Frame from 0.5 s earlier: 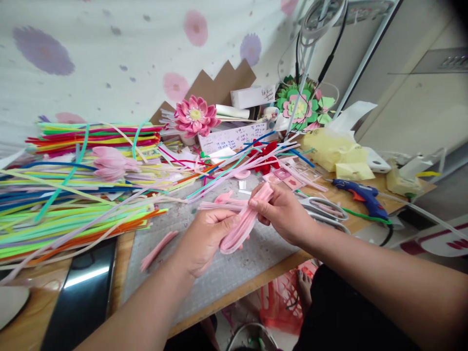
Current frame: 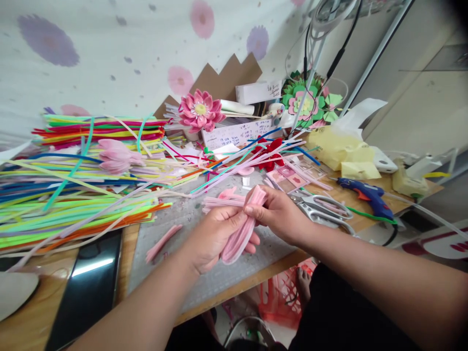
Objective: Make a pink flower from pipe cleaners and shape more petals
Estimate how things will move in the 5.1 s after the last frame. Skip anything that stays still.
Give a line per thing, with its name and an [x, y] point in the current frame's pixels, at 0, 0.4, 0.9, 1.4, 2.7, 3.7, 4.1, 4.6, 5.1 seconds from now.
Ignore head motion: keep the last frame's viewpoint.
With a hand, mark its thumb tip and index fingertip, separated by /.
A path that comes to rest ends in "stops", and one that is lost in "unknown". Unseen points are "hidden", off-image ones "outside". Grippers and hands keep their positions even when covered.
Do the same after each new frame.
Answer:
folded pink pipe cleaner bundle: [243, 228] [244, 228] [244, 234] [246, 249] [233, 231] [232, 251] [235, 236] [249, 271] [231, 241]
left hand: [250, 211]/[256, 222] [251, 216]/[257, 226] [256, 223]/[258, 238] [258, 228]/[267, 241] [246, 210]/[243, 218] unknown
right hand: [243, 210]/[249, 209] [244, 213]/[250, 211] [247, 223]/[253, 218] [259, 231]/[257, 232] [255, 206]/[252, 207] [240, 226]/[248, 230] [258, 223]/[256, 228] [265, 241]/[266, 253] [252, 223]/[253, 228]

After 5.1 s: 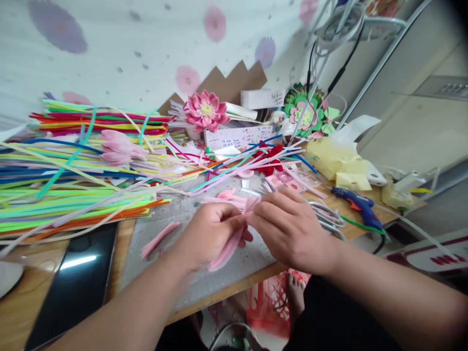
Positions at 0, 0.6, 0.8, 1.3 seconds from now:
folded pink pipe cleaner bundle: [232, 239] [236, 230] [240, 231] [246, 284]
left hand: [249, 218]/[246, 232] [248, 216]/[251, 224] [253, 219]/[253, 229] [264, 266]/[253, 293]
right hand: [254, 223]/[254, 227] [253, 213]/[250, 212] [258, 222]/[254, 216] [264, 276]/[260, 266]

